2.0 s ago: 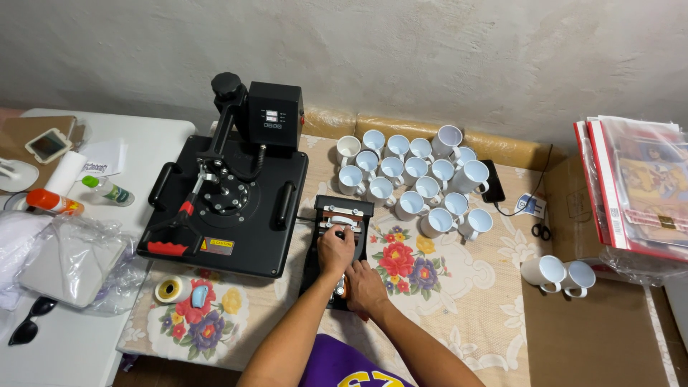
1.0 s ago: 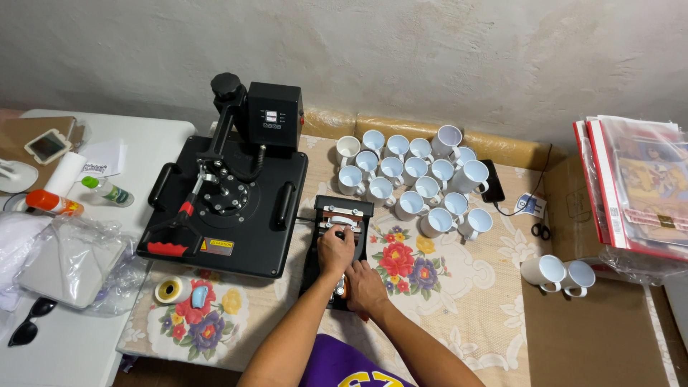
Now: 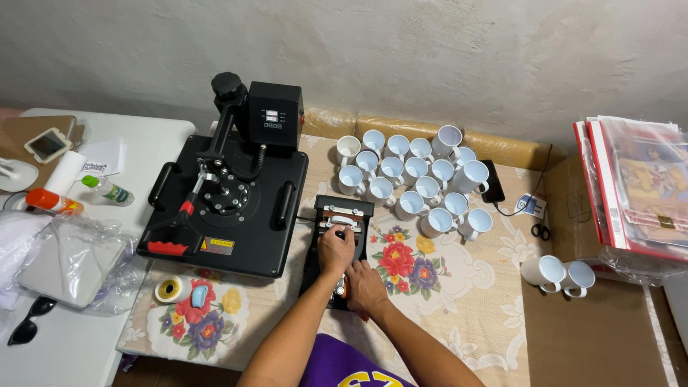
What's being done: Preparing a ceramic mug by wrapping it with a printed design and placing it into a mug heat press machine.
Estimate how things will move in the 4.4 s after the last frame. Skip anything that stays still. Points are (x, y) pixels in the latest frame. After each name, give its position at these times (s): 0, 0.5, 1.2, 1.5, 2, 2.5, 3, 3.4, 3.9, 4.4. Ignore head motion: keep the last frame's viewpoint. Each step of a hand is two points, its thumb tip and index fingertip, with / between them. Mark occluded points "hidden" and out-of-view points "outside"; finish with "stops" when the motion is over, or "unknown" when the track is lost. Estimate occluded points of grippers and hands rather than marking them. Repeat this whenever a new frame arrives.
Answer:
right hand: (352, 303)/(348, 275) (352, 301)/(348, 275) (351, 300)/(347, 274) (351, 299)/(347, 275) (351, 299)/(348, 276) (344, 306)/(347, 274) (358, 291)/(347, 269) (345, 288)/(347, 280) (345, 306)/(343, 270) (334, 300)/(350, 272)

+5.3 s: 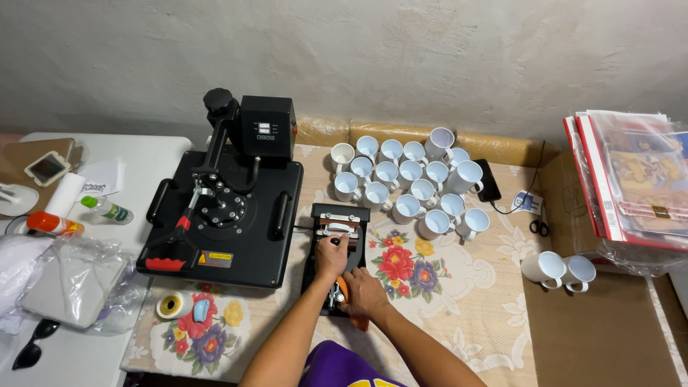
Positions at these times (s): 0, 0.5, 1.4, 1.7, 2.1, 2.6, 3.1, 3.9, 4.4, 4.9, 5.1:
right hand: (341, 308)/(346, 281) (340, 309)/(348, 285) (340, 309)/(347, 285) (340, 310)/(347, 285) (341, 310)/(348, 284) (339, 317)/(341, 272) (352, 316)/(345, 275) (342, 301)/(352, 278) stops

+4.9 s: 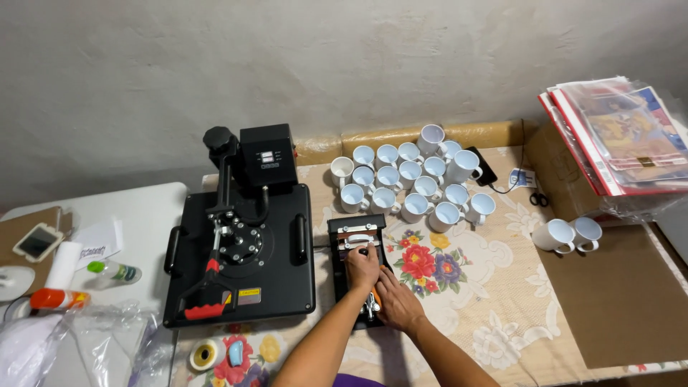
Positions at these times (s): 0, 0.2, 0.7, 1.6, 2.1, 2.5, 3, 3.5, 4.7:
right hand: (376, 311)/(373, 276) (374, 314)/(374, 282) (375, 315)/(376, 291) stops

